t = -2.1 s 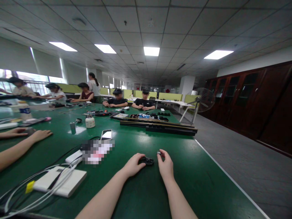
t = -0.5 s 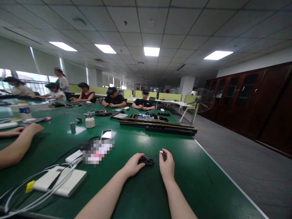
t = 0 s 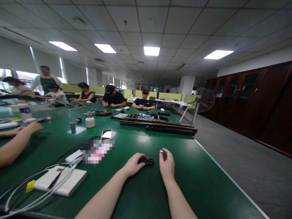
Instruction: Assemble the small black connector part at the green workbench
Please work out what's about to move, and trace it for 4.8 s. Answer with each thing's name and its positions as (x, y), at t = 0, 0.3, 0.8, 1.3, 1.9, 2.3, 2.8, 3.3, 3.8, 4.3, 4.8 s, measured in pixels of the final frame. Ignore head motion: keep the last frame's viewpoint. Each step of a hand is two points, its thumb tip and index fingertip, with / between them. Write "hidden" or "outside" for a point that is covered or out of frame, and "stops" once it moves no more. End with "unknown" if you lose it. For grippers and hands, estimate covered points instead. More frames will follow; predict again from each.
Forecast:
small black and silver insert: (162, 151) (162, 152) (161, 153) (154, 158) (150, 161) stops
right hand: (161, 152)/(162, 149) (161, 153)/(162, 149) (161, 153)/(162, 150) (153, 159)/(153, 157) (150, 164)/(148, 160) stops

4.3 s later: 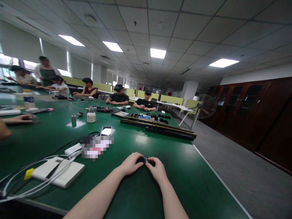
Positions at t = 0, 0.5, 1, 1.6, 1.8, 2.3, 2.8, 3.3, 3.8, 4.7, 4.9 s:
small black and silver insert: (148, 161) (148, 162) (147, 162) (148, 161) (148, 161) (150, 159) (152, 156) (157, 154) (160, 154) stops
right hand: (148, 163)/(148, 160) (147, 164)/(146, 161) (148, 163)/(146, 160) (147, 163)/(146, 160) (148, 163)/(146, 160) (150, 160)/(149, 156) (152, 157)/(152, 153) (156, 155)/(156, 152) (159, 155)/(160, 151) stops

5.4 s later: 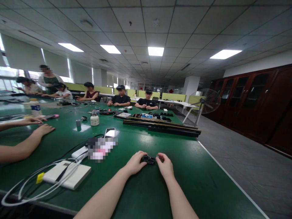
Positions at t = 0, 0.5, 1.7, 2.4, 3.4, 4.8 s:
small black and silver insert: (158, 157) (152, 158) (152, 162) (152, 160) (151, 162) (158, 155)
right hand: (157, 157)/(157, 154) (152, 159)/(152, 155) (153, 165)/(151, 156) (153, 165)/(151, 158) (151, 165)/(149, 160) (158, 156)/(157, 152)

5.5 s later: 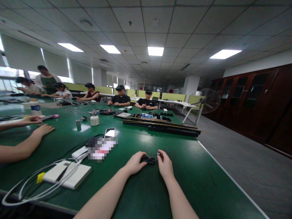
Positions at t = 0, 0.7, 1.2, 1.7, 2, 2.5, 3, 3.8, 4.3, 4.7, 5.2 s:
small black and silver insert: (159, 154) (159, 153) (159, 154) (156, 155) (152, 156) (151, 161) (150, 162) (150, 162) (152, 157) stops
right hand: (159, 155)/(157, 151) (159, 155)/(158, 151) (159, 155)/(158, 151) (156, 157)/(156, 153) (153, 157)/(153, 154) (151, 164)/(149, 160) (150, 164)/(148, 161) (152, 161)/(149, 160) (153, 159)/(151, 156) stops

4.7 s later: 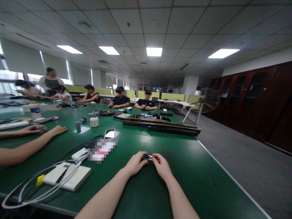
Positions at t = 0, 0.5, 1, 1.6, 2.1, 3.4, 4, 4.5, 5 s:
right hand: (153, 158)/(151, 155) (153, 158)/(151, 156) (153, 158)/(151, 156) (153, 160)/(151, 157) (152, 163)/(151, 158) (151, 165)/(149, 161) (151, 164)/(149, 160) (152, 161)/(151, 158) (155, 158)/(154, 154)

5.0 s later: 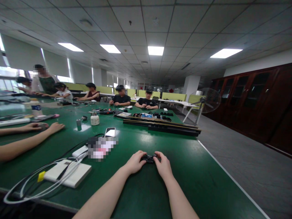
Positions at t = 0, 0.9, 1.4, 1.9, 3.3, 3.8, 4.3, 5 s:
small black and silver insert: (155, 155) (161, 151) (161, 151) (159, 154) (151, 157) stops
right hand: (155, 157)/(154, 153) (160, 153)/(160, 148) (161, 153)/(160, 148) (159, 155)/(158, 151) (151, 160)/(150, 157) (151, 162)/(149, 158) (151, 162)/(149, 158) (153, 162)/(151, 155)

